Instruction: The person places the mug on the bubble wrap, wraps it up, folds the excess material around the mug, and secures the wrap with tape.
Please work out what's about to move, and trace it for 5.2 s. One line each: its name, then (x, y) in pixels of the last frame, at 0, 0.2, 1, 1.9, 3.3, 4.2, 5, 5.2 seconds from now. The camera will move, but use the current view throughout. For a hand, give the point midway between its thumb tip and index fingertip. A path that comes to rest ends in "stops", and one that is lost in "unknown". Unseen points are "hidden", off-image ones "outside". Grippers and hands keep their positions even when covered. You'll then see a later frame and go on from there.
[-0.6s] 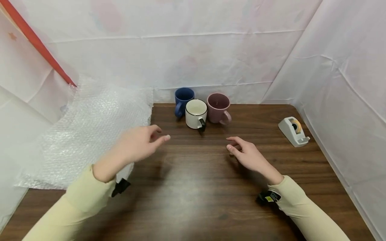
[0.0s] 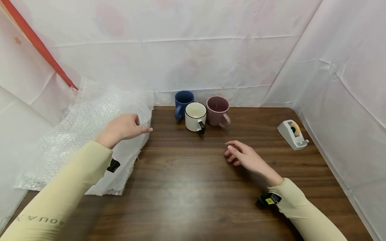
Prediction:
bubble wrap sheet: (90, 133) (95, 135) (100, 135) (158, 117) (195, 163) (206, 168) stops
left hand: (138, 130) (139, 134) (121, 119) (168, 146) (170, 172) (160, 167) unknown
right hand: (222, 146) (224, 146) (228, 147) (229, 147) (244, 161) (256, 166) (226, 149) (223, 148)

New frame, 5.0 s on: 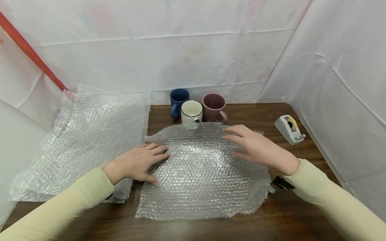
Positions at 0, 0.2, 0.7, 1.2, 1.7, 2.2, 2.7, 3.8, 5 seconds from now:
mauve ceramic mug: (213, 108) (213, 108) (213, 108) (213, 108) (213, 108) (214, 108) (219, 105) (206, 148) (207, 152)
right hand: (224, 148) (220, 147) (220, 146) (225, 132) (221, 119) (215, 117) (223, 115) (219, 160) (218, 152)

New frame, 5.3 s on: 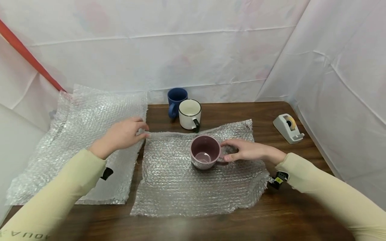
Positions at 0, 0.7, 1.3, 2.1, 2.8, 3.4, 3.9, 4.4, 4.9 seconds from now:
bubble wrap sheet: (200, 174) (202, 175) (206, 177) (207, 178) (207, 179) (198, 174) (198, 172) stops
left hand: (143, 133) (158, 134) (192, 144) (190, 156) (191, 156) (192, 148) (190, 143) (188, 145) (168, 190)
right hand: (216, 152) (216, 152) (216, 153) (220, 150) (253, 177) (232, 151) (221, 149) (210, 158) (209, 158)

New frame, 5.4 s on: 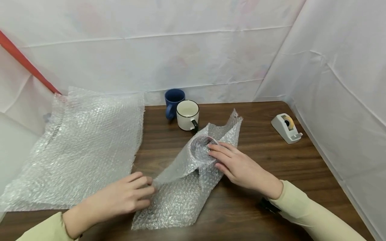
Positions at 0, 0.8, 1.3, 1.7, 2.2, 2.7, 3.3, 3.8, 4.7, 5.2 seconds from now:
bubble wrap sheet: (193, 173) (205, 163) (208, 163) (208, 161) (209, 160) (211, 158) (210, 154) (210, 153) (211, 153) (215, 154)
left hand: (140, 204) (169, 164) (188, 147) (192, 147) (194, 152) (192, 155) (193, 143) (194, 147) (198, 165) (197, 165)
right hand: (206, 159) (205, 160) (204, 159) (206, 157) (207, 161) (197, 190) (216, 176) (214, 179) (210, 176) (241, 131)

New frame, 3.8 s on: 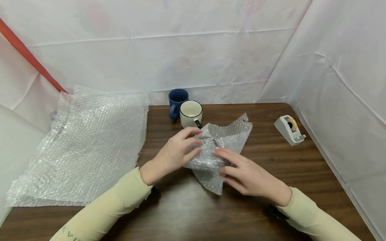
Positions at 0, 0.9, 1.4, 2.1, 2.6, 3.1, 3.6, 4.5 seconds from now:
bubble wrap sheet: (213, 153) (214, 153) (218, 154) (218, 152) (212, 160) (211, 161) (211, 159) (218, 156)
left hand: (197, 147) (201, 164) (200, 164) (200, 164) (198, 156) (201, 158) (201, 161) (205, 163)
right hand: (217, 179) (213, 176) (244, 132) (226, 135) (212, 147) (207, 156) (206, 160) (227, 148)

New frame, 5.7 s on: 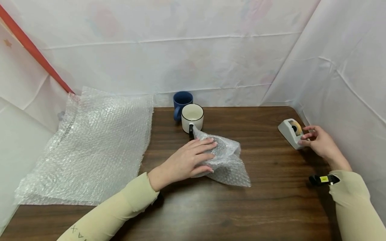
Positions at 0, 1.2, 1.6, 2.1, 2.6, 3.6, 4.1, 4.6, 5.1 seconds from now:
piece of clear tape: hidden (311, 135) (308, 143) (302, 147) (259, 150) (228, 153) (226, 157) stops
right hand: (297, 135) (314, 138) (303, 146) (297, 150) (257, 153) (223, 157) (221, 160) stops

